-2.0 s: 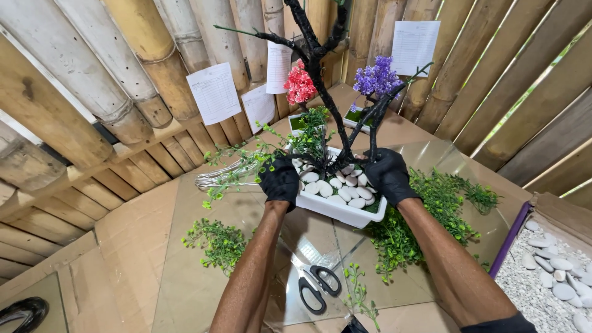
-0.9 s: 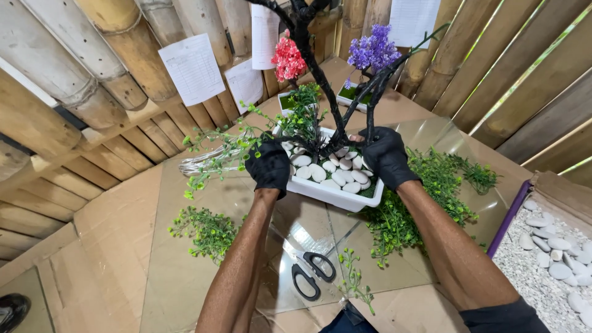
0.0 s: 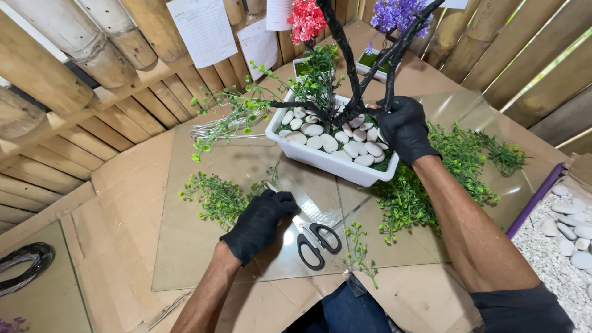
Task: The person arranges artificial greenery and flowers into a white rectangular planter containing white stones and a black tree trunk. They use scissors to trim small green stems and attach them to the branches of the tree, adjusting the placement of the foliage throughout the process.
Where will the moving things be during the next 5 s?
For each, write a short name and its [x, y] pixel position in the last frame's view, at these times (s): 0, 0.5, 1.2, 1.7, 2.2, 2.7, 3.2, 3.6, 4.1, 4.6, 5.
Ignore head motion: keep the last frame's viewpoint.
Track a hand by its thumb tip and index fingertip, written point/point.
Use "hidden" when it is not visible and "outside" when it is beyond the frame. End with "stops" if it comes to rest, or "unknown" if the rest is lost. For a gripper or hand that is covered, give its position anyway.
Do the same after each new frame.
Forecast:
green leafy sprig: hidden hidden hidden hidden [263, 157] [294, 161] [284, 126] [296, 134] [293, 144] [298, 111] [287, 132]
left hand: [289, 218]/[299, 210] [300, 216]/[308, 200] [314, 201]/[316, 184] [274, 177]/[271, 164] [259, 173]/[262, 156] [290, 170]/[292, 167] [275, 138]/[271, 125] [290, 147]/[294, 138] [297, 143]/[284, 104] [255, 152]/[185, 101] [319, 172]/[306, 144]
right hand: [372, 108]/[375, 105] [369, 107]/[376, 105] [370, 106]/[375, 106] [373, 109]/[376, 104] [370, 104]/[375, 105] [375, 101]/[373, 102] [402, 90]/[406, 79] [425, 120]/[431, 102] [323, 150]/[311, 120] [350, 110]/[348, 103] [345, 143]/[343, 131]

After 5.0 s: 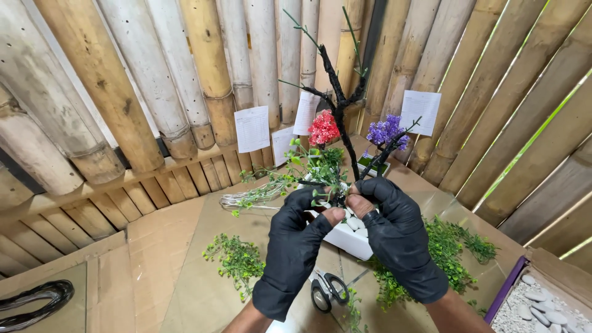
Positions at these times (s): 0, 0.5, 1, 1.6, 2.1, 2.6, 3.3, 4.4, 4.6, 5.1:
green leafy sprig: [319, 188] [297, 179] [256, 144] [233, 63] [239, 62] [238, 67] [238, 75] [239, 80] stops
left hand: [338, 211]/[330, 195] [331, 195]/[331, 189] [304, 150]/[301, 161] [268, 69]/[270, 78] [272, 68]/[274, 76] [271, 69]/[275, 78] [279, 78]/[276, 80] [282, 79]/[276, 79] [282, 82]/[275, 82] [286, 82]/[281, 84]
right hand: [353, 198]/[351, 192] [342, 200]/[346, 191] [314, 161]/[318, 146] [282, 84]/[283, 73] [285, 86]/[283, 84] [282, 84]/[282, 84] [282, 84]/[282, 84] [284, 82]/[284, 84] stops

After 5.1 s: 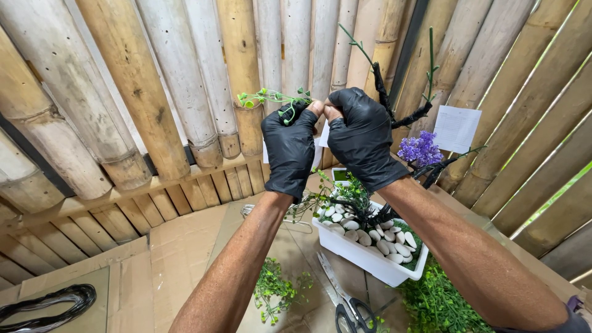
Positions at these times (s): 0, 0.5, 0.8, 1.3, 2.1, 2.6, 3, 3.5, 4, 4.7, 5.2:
green leafy sprig: [277, 100] [277, 106] [288, 136] stops
green leafy sprig: hidden hidden hidden [295, 289] [301, 296] [298, 290] [305, 290] [317, 291] [344, 280] [338, 292] [343, 332]
left hand: [325, 100]/[319, 102] [325, 111]/[317, 108] [300, 178]/[297, 169] [267, 323]/[265, 310] [288, 308]/[287, 309] [292, 308]/[289, 303] [308, 315]/[305, 310] [309, 305]/[305, 298] [296, 305]/[294, 296] [330, 327]/[329, 321] [327, 321]/[335, 315]
right hand: [327, 101]/[326, 102] [335, 121]/[332, 102] [365, 237]/[359, 219] [352, 321]/[351, 309] [357, 314]/[359, 308] [348, 311]/[352, 303] [302, 300]/[304, 312] [317, 295]/[315, 305] [338, 289]/[335, 295] [339, 303]/[339, 297] outside/[336, 323]

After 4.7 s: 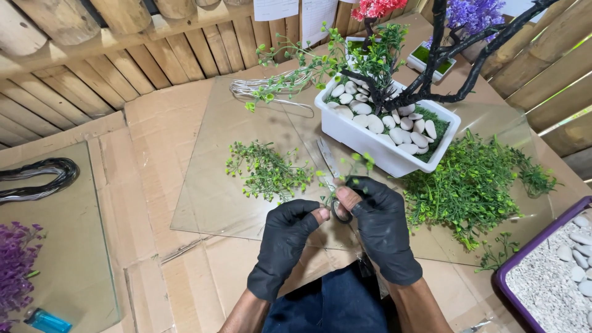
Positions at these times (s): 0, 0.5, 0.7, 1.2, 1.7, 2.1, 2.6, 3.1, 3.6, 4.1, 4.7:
green leafy sprig: [340, 179] [341, 217] [369, 209] [367, 203] [334, 201] [320, 182] [303, 163] [289, 148] [300, 164] [309, 168] [323, 209]
left hand: [327, 212]/[326, 206] [324, 206]/[333, 200] [321, 205]/[334, 203] [335, 213]/[329, 201] [333, 204]/[333, 199] [333, 195]/[333, 193] [345, 195]/[349, 183] [320, 185]/[329, 189] [326, 196]/[337, 209] [330, 196]/[345, 201] [329, 242]/[332, 233]
right hand: [339, 190]/[340, 183] [329, 219]/[334, 209] [333, 217]/[337, 207] [336, 212]/[335, 202] [341, 208]/[341, 198] [346, 206]/[347, 191] [358, 204]/[362, 191] [336, 203]/[344, 190] [345, 211]/[359, 195] [349, 210]/[356, 195] [363, 232]/[371, 225]

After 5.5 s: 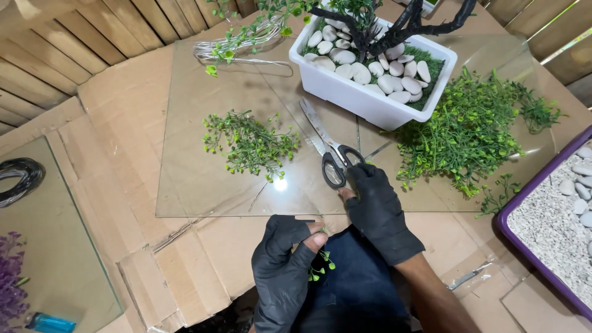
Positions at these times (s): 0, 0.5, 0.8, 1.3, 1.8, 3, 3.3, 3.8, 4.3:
black-handled scissors: [332, 150] [331, 150] [338, 152] [375, 211] [369, 267] [388, 268] [398, 258] [383, 265] [382, 264]
green leafy sprig: [321, 261] [315, 258] [307, 258] [291, 263] stops
left hand: [322, 237]/[318, 228] [312, 231]/[314, 227] [301, 229]/[304, 226] [293, 225]/[300, 223] [303, 233]/[304, 229] [321, 236]/[327, 230] [325, 235]/[329, 235] [318, 240]/[325, 240] [314, 242]/[320, 224]
right hand: [343, 189]/[348, 167] [335, 173]/[345, 158] [345, 173]/[351, 162] [376, 253]/[375, 213] [373, 299]/[377, 250] [399, 281]/[404, 248] [402, 280]/[410, 245] [388, 286]/[402, 249] [387, 284]/[405, 251]

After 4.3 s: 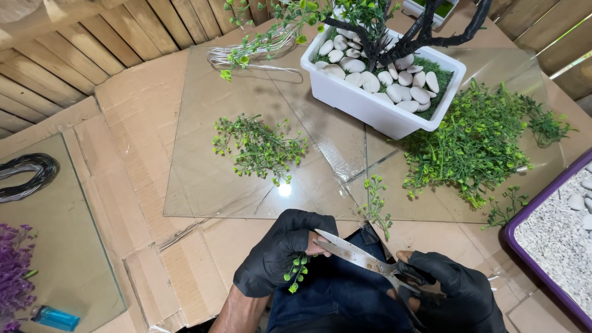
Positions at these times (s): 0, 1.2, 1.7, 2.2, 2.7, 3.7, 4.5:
black-handled scissors: [388, 270] [380, 269] [380, 269] [380, 269] [383, 268] [389, 262] [373, 269]
green leafy sprig: [299, 267] [303, 246] [302, 243] [313, 251] [310, 262] [308, 263] [312, 239]
left hand: [320, 245]/[326, 228] [315, 231]/[315, 232] [316, 231]/[318, 233] [320, 229]/[319, 229] [317, 234]/[320, 231] [317, 232]/[317, 234] [306, 232]/[307, 225]
right hand: [392, 291]/[411, 258] [382, 297]/[396, 255] [379, 297]/[395, 256] [379, 290]/[401, 259] [383, 294]/[399, 257] [384, 287]/[403, 254] [374, 295]/[391, 256]

